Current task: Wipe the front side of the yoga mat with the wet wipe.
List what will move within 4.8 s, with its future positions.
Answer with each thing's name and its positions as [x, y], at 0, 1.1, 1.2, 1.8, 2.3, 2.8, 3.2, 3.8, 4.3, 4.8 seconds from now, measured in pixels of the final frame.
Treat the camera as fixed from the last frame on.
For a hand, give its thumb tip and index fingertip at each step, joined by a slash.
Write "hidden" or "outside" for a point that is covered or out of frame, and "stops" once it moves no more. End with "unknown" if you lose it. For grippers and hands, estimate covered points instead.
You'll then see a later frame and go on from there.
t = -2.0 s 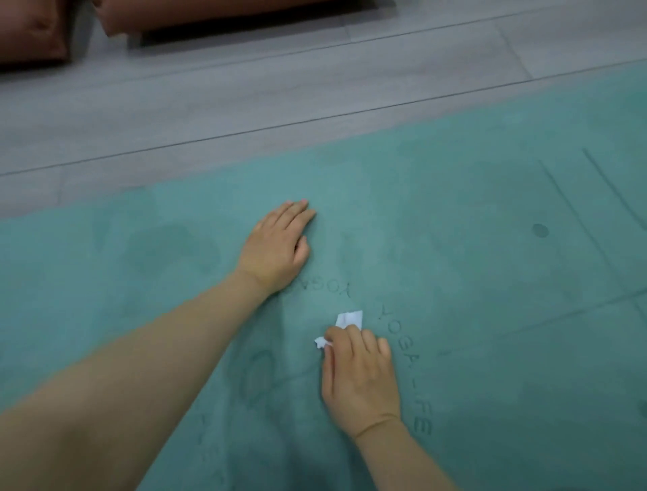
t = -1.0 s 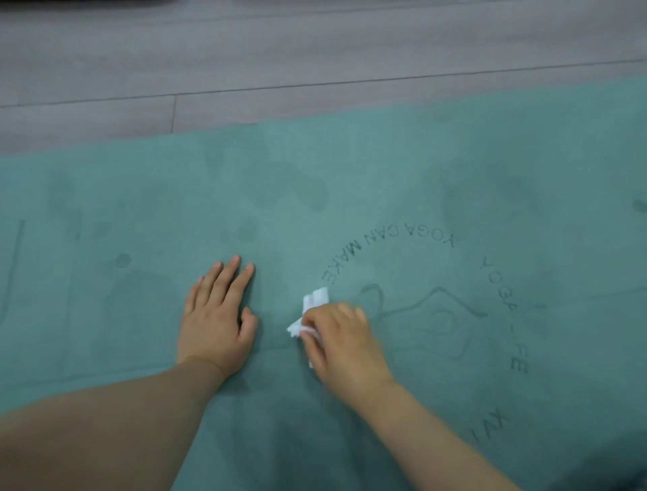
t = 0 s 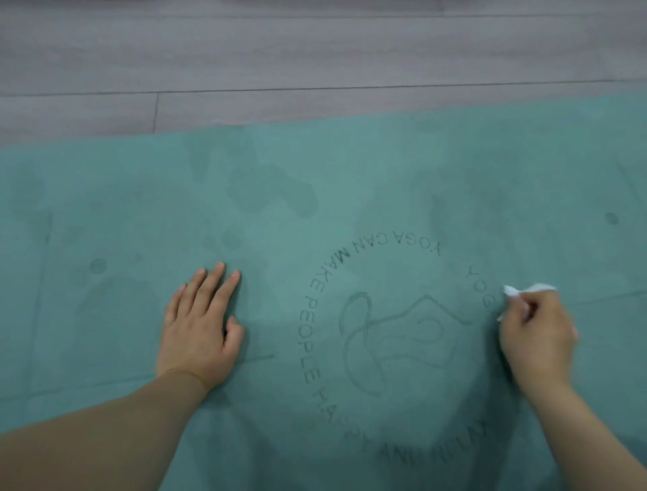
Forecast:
white wet wipe: [526, 294] [492, 259] [493, 259] [539, 242] [417, 202] [288, 230] [298, 186] [269, 180] [411, 118] [382, 106]
right hand: [514, 294]/[516, 305] [490, 259]/[496, 267] [494, 259]/[499, 268] [536, 237]/[543, 254] [411, 209]/[417, 217] [294, 242]/[299, 241] [295, 190]/[301, 196] [272, 186]/[277, 189] [413, 120]/[418, 124] [380, 102]/[390, 110]

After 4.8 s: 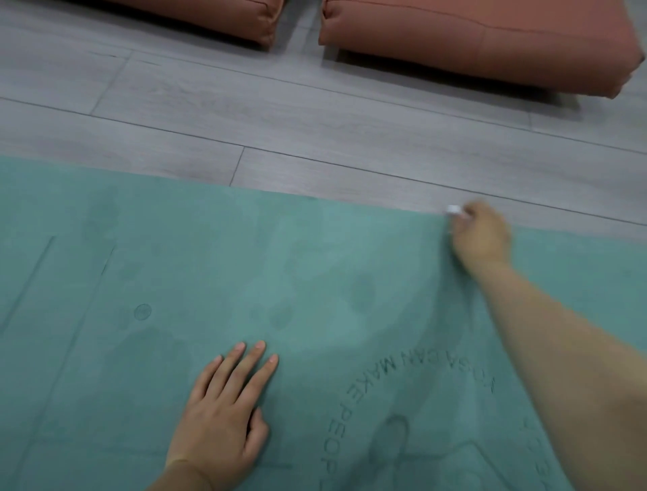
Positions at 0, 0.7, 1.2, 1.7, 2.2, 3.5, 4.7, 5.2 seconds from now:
white wet wipe: [458, 212] [299, 383] outside [340, 365] [423, 228] [445, 323] [513, 266] [548, 470]
right hand: [457, 209]/[464, 217] [314, 392]/[315, 389] outside [349, 389]/[350, 386] [427, 235]/[428, 234] [455, 340]/[448, 335] [519, 280]/[516, 276] [550, 484]/[543, 479]

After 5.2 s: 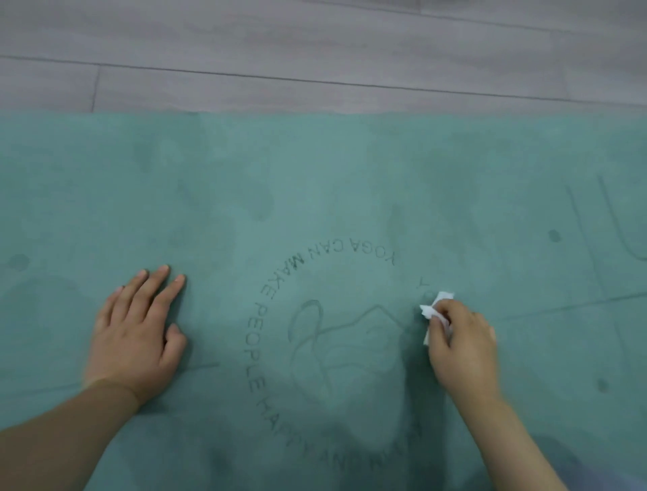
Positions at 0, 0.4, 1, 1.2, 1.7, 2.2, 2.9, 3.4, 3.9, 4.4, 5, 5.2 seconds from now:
white wet wipe: [437, 311] [235, 306] [236, 307] [236, 307] [33, 372] [30, 113] [5, 406] outside [51, 140] [32, 252] [36, 253] [88, 392]
left hand: [173, 326]/[175, 281] [172, 326]/[176, 281] [67, 421]/[36, 379] outside outside [10, 481]/outside [10, 480]/outside [9, 480]/outside outside [182, 400]/[127, 418] stops
right hand: [438, 320]/[434, 319] [234, 327]/[233, 319] [234, 327]/[236, 314] [235, 327]/[239, 314] [51, 386]/[44, 383] [24, 116]/[51, 121] [16, 388]/[22, 384] [15, 215]/[36, 208] [50, 145]/[66, 144] [43, 251]/[58, 249] [47, 258]/[67, 257] [116, 361]/[115, 374]

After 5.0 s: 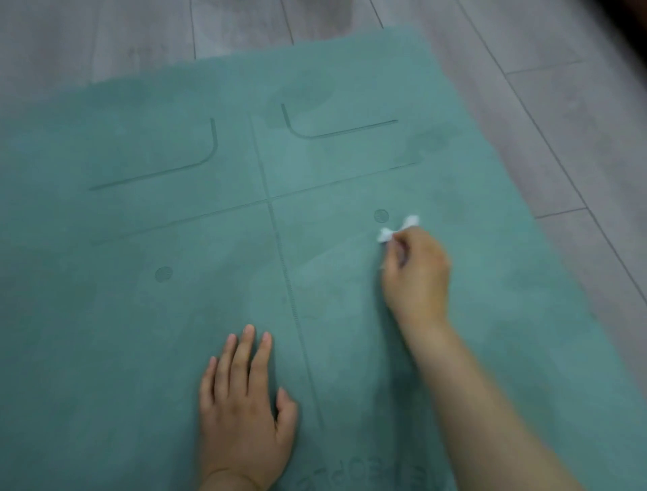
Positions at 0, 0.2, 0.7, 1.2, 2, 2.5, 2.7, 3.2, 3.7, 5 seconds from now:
white wet wipe: [397, 231] [289, 313] [275, 321] [405, 282] [334, 333] [465, 280] [319, 397] [301, 419] [316, 442] [381, 407]
left hand: [280, 394]/[261, 337] [279, 393]/[262, 338] [281, 392]/[261, 340] [278, 391]/[263, 341] [265, 284]/[275, 273] [280, 282]/[298, 291] [285, 285]/[282, 306] [296, 284]/[306, 286] [302, 285]/[310, 250] [299, 284]/[310, 251]
right hand: [396, 240]/[397, 250] [319, 331]/[304, 327] [292, 348]/[285, 342] [410, 299]/[410, 295] [345, 349]/[343, 344] [470, 292]/[470, 296] [339, 409]/[332, 407] [324, 438]/[311, 435] [346, 463]/[335, 452] [395, 431]/[385, 422]

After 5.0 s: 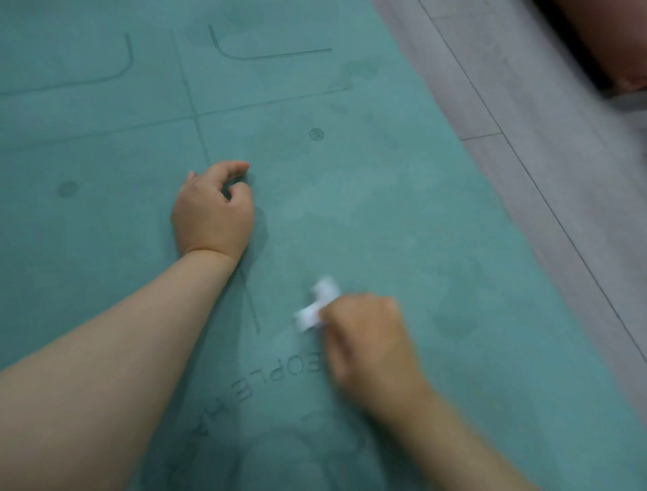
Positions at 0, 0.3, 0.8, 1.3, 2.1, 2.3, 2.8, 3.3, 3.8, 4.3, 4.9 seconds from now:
white wet wipe: [318, 304] [427, 250] [424, 251] [210, 155] [224, 127] [294, 345] [259, 172] [317, 111] [319, 112] [320, 113] [292, 194]
left hand: [228, 186]/[242, 160] [233, 197]/[242, 170] [141, 133]/[145, 116] [163, 121]/[175, 125] [181, 130]/[188, 129] [192, 131]/[199, 125] [200, 135]/[206, 122] [200, 136]/[208, 123] [206, 142]/[215, 136] [209, 172]/[209, 155] [205, 169]/[204, 152]
right hand: [333, 323]/[324, 318] [428, 270]/[423, 265] [427, 265]/[424, 259] [225, 152]/[216, 150] [243, 134]/[231, 131] [295, 312]/[289, 316] [273, 174]/[266, 174] [328, 119]/[322, 116] [326, 125]/[323, 120] [321, 124]/[323, 120] [315, 195]/[296, 195]

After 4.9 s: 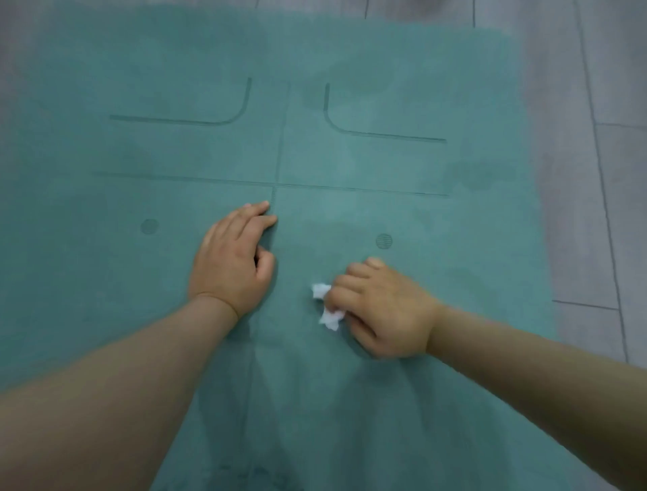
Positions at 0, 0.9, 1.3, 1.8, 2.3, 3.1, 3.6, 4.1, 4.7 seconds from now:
white wet wipe: [328, 305] [349, 306] [391, 481] [411, 251] [455, 166] [483, 246] [509, 180] [555, 417] [391, 163]
right hand: [349, 317]/[332, 306] [377, 316]/[355, 313] [413, 438]/[397, 425] [423, 272]/[412, 259] [461, 171]/[454, 169] [487, 257]/[487, 248] [515, 189]/[510, 190] [540, 430]/[548, 434] [398, 175]/[390, 170]

